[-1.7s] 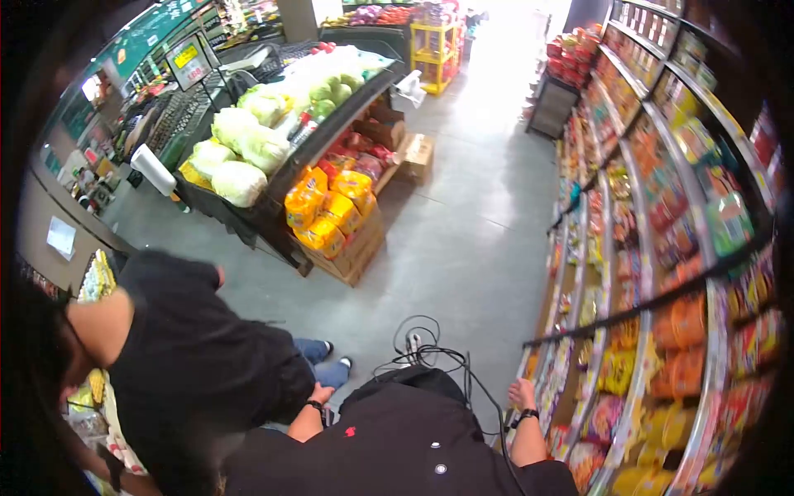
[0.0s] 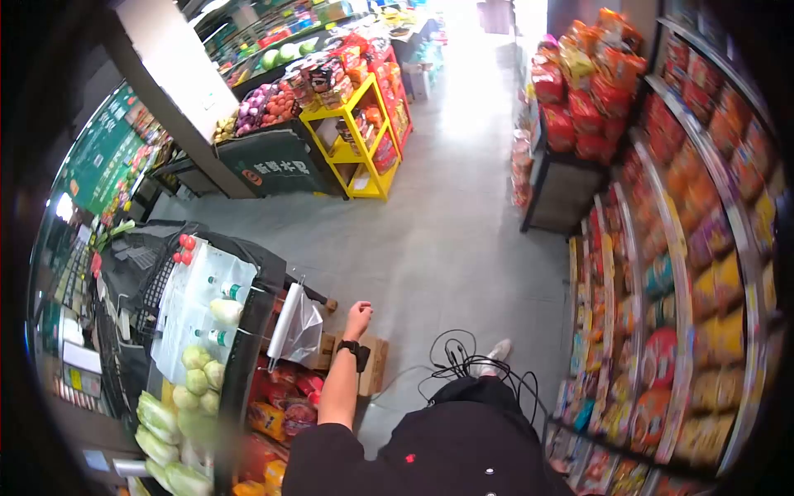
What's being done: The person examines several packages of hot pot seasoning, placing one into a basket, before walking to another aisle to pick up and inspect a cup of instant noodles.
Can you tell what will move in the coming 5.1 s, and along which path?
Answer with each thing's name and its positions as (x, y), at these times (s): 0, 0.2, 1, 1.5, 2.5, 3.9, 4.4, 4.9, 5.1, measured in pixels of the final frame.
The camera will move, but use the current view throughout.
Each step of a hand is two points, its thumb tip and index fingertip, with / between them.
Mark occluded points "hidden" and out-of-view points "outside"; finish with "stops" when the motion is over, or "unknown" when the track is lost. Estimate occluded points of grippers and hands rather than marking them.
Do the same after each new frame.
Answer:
red instant noodle cup: hidden hidden (675, 131) (665, 127) (606, 108) (566, 111) stops
left hand: (372, 314)/(374, 311) (437, 319)/(438, 319) (562, 144)/(565, 147) (661, 120)/(660, 102) (599, 86)/(601, 96) (561, 92)/(558, 97) stops
right hand: (553, 452)/(547, 454) (577, 354)/(574, 357) (623, 188)/(622, 190) (643, 158)/(644, 160) (619, 115)/(625, 104) (575, 106)/(580, 104) stops

